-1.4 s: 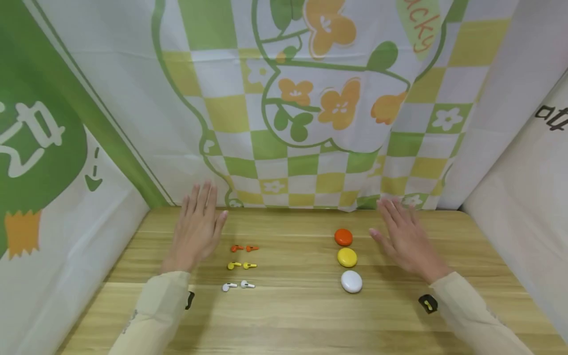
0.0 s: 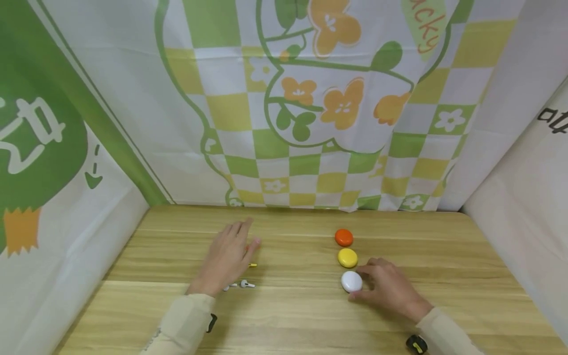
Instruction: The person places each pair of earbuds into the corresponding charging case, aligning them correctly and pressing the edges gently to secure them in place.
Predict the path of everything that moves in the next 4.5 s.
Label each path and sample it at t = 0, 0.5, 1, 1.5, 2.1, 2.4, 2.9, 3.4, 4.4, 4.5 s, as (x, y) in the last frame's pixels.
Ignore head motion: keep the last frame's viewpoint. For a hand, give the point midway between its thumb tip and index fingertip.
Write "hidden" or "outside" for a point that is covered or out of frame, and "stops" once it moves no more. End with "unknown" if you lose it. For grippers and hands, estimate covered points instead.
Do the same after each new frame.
white charging case: (351, 282) (351, 282) (341, 276) (329, 269) (320, 266) (317, 262) (315, 259) (316, 257) (317, 249) (317, 248)
left hand: (249, 228) (274, 242) (296, 257) (306, 263) (309, 267) (305, 263) (303, 260) (304, 256) (307, 241) (306, 239)
right hand: (342, 282) (341, 281) (331, 277) (319, 270) (312, 268) (312, 263) (309, 259) (310, 259) (311, 253) (311, 253)

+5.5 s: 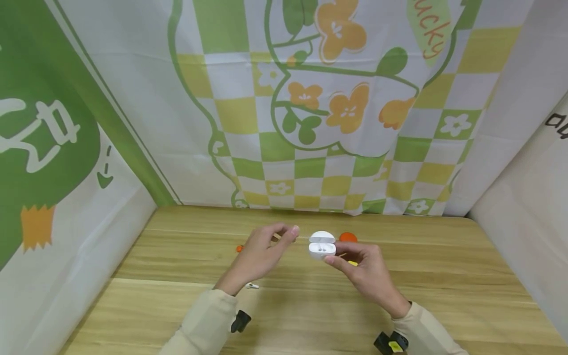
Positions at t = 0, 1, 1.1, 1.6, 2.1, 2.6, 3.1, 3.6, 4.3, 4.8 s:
white earbud: (232, 285) (232, 285) (232, 285) (232, 285) (232, 286) (232, 278) (248, 261) (273, 249) (299, 245) (306, 247)
left hand: (290, 231) (229, 268) (229, 271) (228, 283) (226, 284) (226, 278) (241, 261) (267, 248) (294, 245) (300, 245)

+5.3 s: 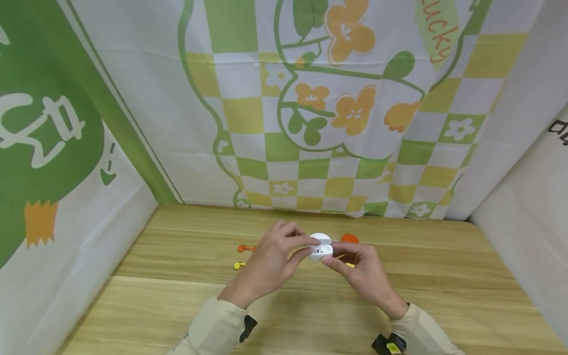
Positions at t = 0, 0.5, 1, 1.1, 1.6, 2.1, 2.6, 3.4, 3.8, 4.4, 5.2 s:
white earbud: (253, 285) (253, 285) (253, 285) (253, 285) (253, 285) (253, 285) (251, 283) (262, 273) (268, 261) (286, 249) (310, 242)
left hand: (308, 247) (304, 246) (273, 244) (268, 248) (251, 270) (249, 279) (247, 281) (256, 271) (264, 260) (281, 248) (303, 241)

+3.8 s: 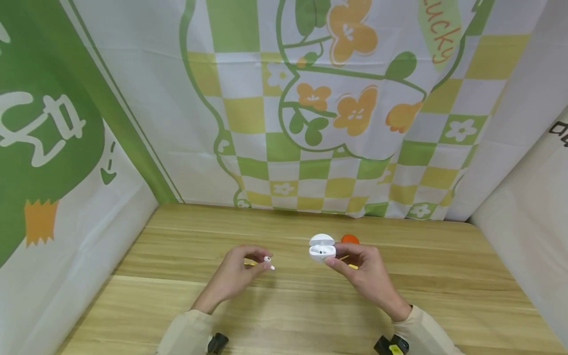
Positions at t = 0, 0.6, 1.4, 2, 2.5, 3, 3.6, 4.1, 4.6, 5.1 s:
white earbud: (269, 261) (287, 249) (312, 243) (323, 250) (325, 251) (325, 251) (325, 252) (325, 251) (324, 251) hidden
left hand: (265, 260) (281, 248) (304, 242) (317, 248) (318, 249) (318, 248) (316, 247) (298, 229) (304, 236) (307, 242)

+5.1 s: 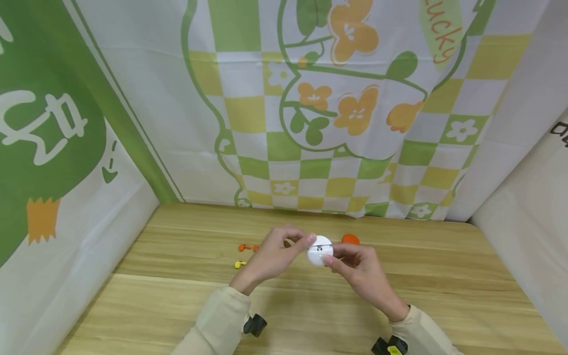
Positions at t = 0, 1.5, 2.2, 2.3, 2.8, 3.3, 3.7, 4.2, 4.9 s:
white charging case: (320, 250) (321, 257) (353, 244) (360, 241) (382, 241) stops
left hand: (307, 242) (310, 253) (291, 244) (287, 243) (270, 240) (261, 240) (262, 244) (265, 245) (270, 247)
right hand: (314, 253) (311, 258) (342, 246) (350, 243) (370, 239) (371, 241) (371, 241) (371, 239) (350, 253)

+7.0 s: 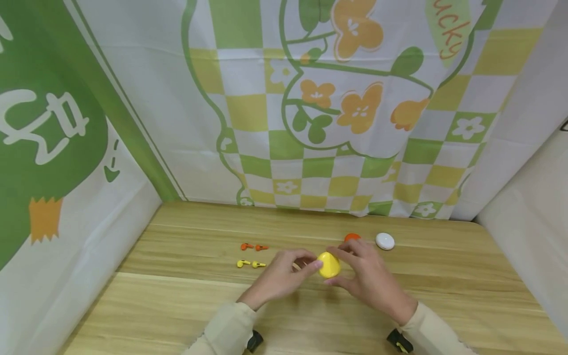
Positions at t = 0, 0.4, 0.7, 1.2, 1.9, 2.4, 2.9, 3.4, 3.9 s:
yellow charging case: (328, 264) (326, 265) (325, 260) (325, 253) (327, 253) (326, 254) (325, 253) (326, 253) (328, 250)
left hand: (313, 260) (313, 262) (312, 257) (312, 250) (314, 251) (316, 247) (314, 246) (306, 240) (267, 233)

